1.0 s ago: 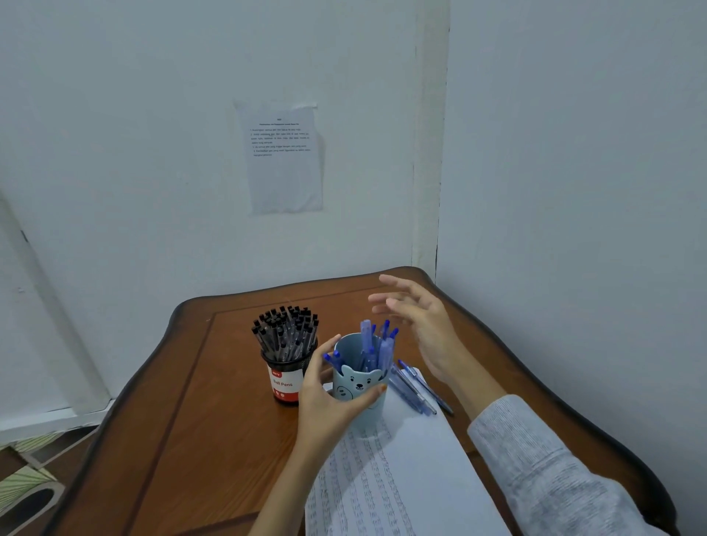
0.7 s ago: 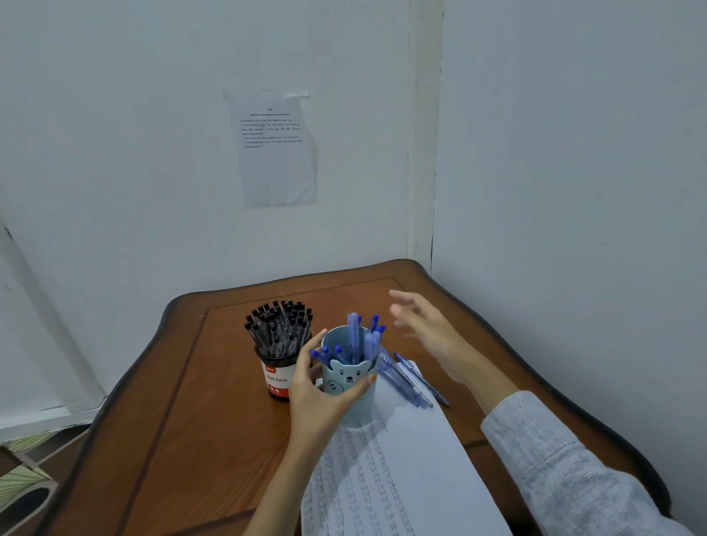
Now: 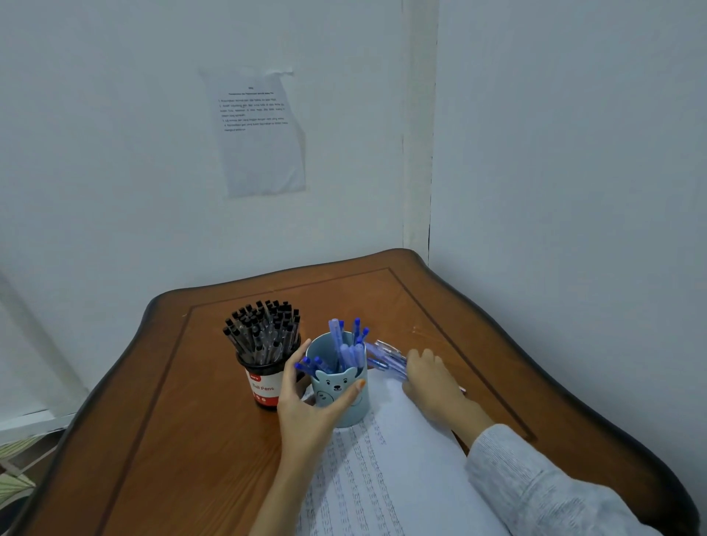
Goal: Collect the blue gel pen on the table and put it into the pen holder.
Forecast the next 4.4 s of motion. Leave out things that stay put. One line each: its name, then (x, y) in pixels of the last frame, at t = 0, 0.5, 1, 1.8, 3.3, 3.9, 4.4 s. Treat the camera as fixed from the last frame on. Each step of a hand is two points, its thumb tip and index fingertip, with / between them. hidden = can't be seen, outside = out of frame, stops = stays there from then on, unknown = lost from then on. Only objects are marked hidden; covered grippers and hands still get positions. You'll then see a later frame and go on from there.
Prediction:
light blue bear-face pen holder: (337, 384) (353, 393) (373, 404) (371, 403) (373, 387) (367, 377) (378, 372)
bunch of blue gel pens: (398, 362) (418, 298) (378, 283) (391, 333) (382, 339) hidden hidden
left hand: (363, 392)/(320, 343) (380, 402)/(333, 348) (404, 414)/(357, 357) (399, 408)/(353, 355) (401, 397)/(352, 341) (397, 382)/(346, 329) (401, 387)/(353, 325)
right hand: (405, 371)/(405, 360) (399, 309)/(417, 266) (358, 293)/(369, 266) (366, 285)/(375, 267) (353, 310)/(357, 279) (360, 307)/(363, 290) (373, 397)/(385, 341)

